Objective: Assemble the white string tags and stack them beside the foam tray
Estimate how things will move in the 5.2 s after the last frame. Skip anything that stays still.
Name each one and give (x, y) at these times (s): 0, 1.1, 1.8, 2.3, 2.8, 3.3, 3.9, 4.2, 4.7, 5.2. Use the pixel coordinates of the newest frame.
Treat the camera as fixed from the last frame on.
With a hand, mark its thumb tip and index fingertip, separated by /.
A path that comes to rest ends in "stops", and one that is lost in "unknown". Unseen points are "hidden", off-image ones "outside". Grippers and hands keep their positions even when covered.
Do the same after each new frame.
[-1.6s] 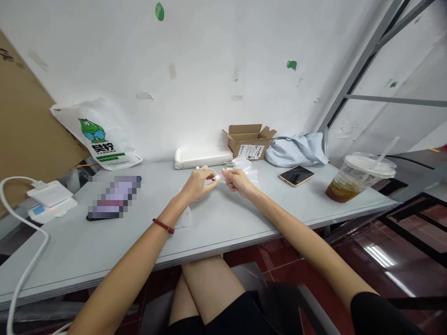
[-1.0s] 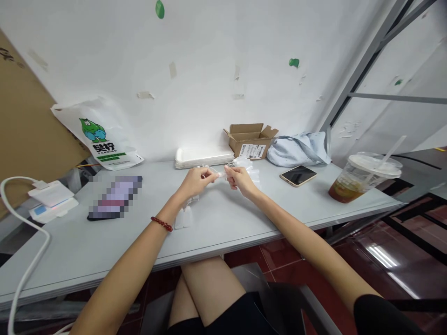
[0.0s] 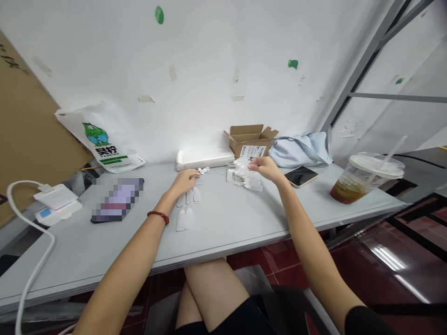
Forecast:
white string tag: (197, 195) (197, 195) (197, 195) (198, 193) (203, 181) (206, 176) (208, 175) (208, 174) (210, 174) (211, 177)
small white plastic fastener: (198, 174) (191, 170) (190, 169) (190, 171) (199, 172) (202, 173) (204, 173) stops
left hand: (194, 177)/(203, 177) (191, 171)/(193, 170) (191, 168)/(191, 168) (190, 169)/(190, 170) (201, 171)/(200, 173) (206, 174)/(201, 180) (207, 173)/(206, 173) (208, 170)/(206, 174) (207, 172)/(207, 173) (209, 175)/(208, 178)
right hand: (249, 166)/(250, 168) (250, 181)/(254, 176) (205, 191)/(199, 191) (199, 194)/(199, 199) (206, 188)/(201, 187) (213, 179)/(213, 179) (210, 175)/(214, 173) (210, 173)/(214, 172) (211, 169)/(217, 173) (211, 172)/(218, 175)

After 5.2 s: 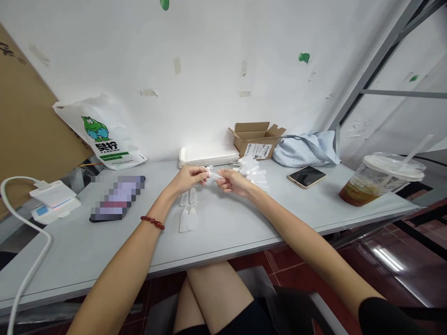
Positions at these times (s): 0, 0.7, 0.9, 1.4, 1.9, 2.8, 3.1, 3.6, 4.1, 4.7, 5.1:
white string tag: (214, 177) (213, 173) (213, 172) (213, 171) (215, 170) (217, 169) (237, 162) (247, 159) hidden hidden hidden
white string tag: (193, 195) (193, 195) (193, 195) (193, 195) (193, 195) (193, 195) (193, 195) (193, 195) (193, 195) (195, 195) (207, 177)
small white plastic fastener: hidden hidden hidden hidden hidden hidden hidden hidden (205, 169) (193, 166) (201, 170)
left hand: (214, 175)/(211, 178) (212, 169)/(207, 179) (214, 172)/(209, 173) (211, 164)/(207, 176) (211, 169)/(210, 170) (215, 170)/(211, 176) (201, 167)/(200, 170) unknown
right hand: (215, 172)/(222, 175) (220, 170)/(215, 170) (219, 170)/(217, 175) (220, 169)/(215, 169) (218, 165)/(223, 177) (220, 165)/(225, 175) (242, 156)/(239, 154) (255, 160)/(251, 156) (237, 159)/(235, 153) (196, 196)/(195, 197) (209, 183)/(207, 183)

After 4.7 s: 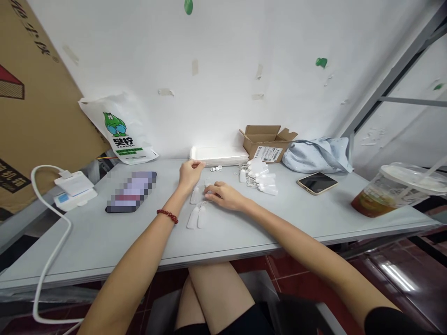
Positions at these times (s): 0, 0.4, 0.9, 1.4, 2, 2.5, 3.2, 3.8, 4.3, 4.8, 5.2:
white string tag: (205, 194) (216, 177) (218, 172) (218, 174) (218, 178) (219, 176) (222, 178) (222, 174) (222, 175) (224, 174) (226, 177)
small white plastic fastener: (203, 165) (211, 170) (215, 167) (216, 168) (215, 174) (215, 173) (219, 175) (219, 170) (219, 171) (221, 172) (223, 176)
left hand: (206, 163)/(204, 165) (214, 169)/(212, 172) (219, 168)/(216, 170) (218, 169)/(217, 172) (222, 174)/(212, 183) (224, 171)/(213, 183) (227, 173)/(215, 184) (224, 170)/(218, 179) (226, 169)/(216, 181) (224, 173)/(221, 177) (228, 178)/(223, 180)
right hand: (206, 195)/(204, 195) (218, 183)/(217, 183) (221, 177)/(223, 177) (224, 174)/(226, 174) (222, 178)/(224, 176) (225, 178)/(223, 177) (227, 177)/(225, 177) (228, 171)/(227, 173) stops

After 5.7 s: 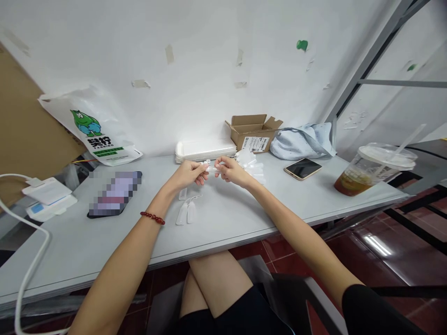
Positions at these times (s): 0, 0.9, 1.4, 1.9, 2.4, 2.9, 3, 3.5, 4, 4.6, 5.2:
white string tag: (212, 169) (212, 169) (210, 167) (214, 167) (214, 164) (216, 160) (214, 162) (212, 162) (214, 162) (218, 161) (245, 151)
small white plastic fastener: (208, 168) (209, 169) (206, 165) (211, 166) (210, 163) (210, 160) (209, 161) (208, 161) (210, 162) (213, 161) hidden
left hand: (214, 165)/(208, 176) (212, 168)/(210, 172) (211, 164)/(205, 174) (212, 166)/(208, 174) (214, 166)/(207, 175) (213, 164)/(209, 169) (213, 159)/(210, 170) (212, 158)/(210, 166) (213, 158)/(209, 168) (213, 163)/(214, 164) (204, 166)/(211, 167)
right hand: (216, 165)/(217, 167) (214, 164)/(216, 167) (211, 167)/(213, 164) (215, 159)/(219, 169) (215, 158)/(221, 168) (221, 151)/(224, 164) (217, 155)/(217, 164) (217, 156)/(215, 160) (217, 155)/(219, 164) (220, 151)/(225, 163) (248, 147)/(246, 144)

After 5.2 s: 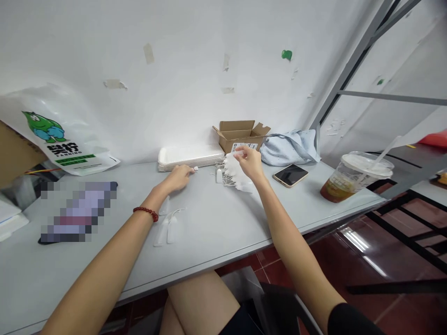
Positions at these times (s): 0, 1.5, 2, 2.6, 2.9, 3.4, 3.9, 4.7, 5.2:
white string tag: (172, 230) (174, 230) (194, 189) (191, 179) (193, 175) stops
small white plastic fastener: (193, 170) (172, 173) (182, 171) (185, 170) (187, 168) (187, 167) (185, 167) (188, 167) (189, 172)
left hand: (190, 174)/(198, 174) (172, 180)/(175, 178) (183, 173)/(183, 168) (187, 173)/(187, 167) (187, 171)/(186, 163) (189, 169)/(188, 162) (191, 168)/(187, 165) (188, 162)/(188, 167) (193, 169)/(191, 173)
right hand: (236, 154)/(234, 151) (175, 234)/(173, 234) (189, 193)/(184, 193) (192, 183)/(192, 183) (196, 172)/(198, 172) (195, 171)/(197, 173) (189, 176)/(197, 172) (191, 174)/(194, 180) (195, 169)/(201, 182)

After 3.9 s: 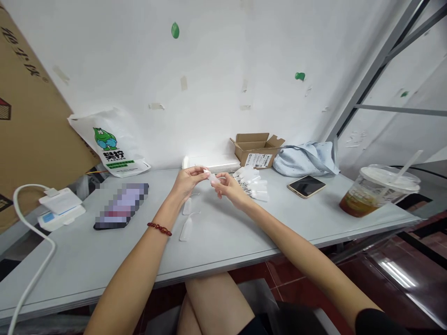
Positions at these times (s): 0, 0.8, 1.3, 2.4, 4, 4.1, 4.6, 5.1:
white string tag: (214, 181) (213, 179) (215, 181) (218, 178) (259, 160) (255, 160) (249, 165) hidden
left hand: (212, 174)/(209, 171) (211, 169)/(209, 173) (214, 175)/(211, 179) (217, 178)/(213, 182) (201, 181)/(203, 180) (205, 183)/(208, 181) (209, 186)/(216, 185) (210, 185)/(209, 188)
right hand: (211, 181)/(216, 178) (212, 179)/(214, 185) (215, 175)/(219, 187) (220, 174)/(222, 176) (268, 153)/(263, 153) (262, 155)/(259, 155) (255, 162)/(248, 158) (218, 179)/(215, 185)

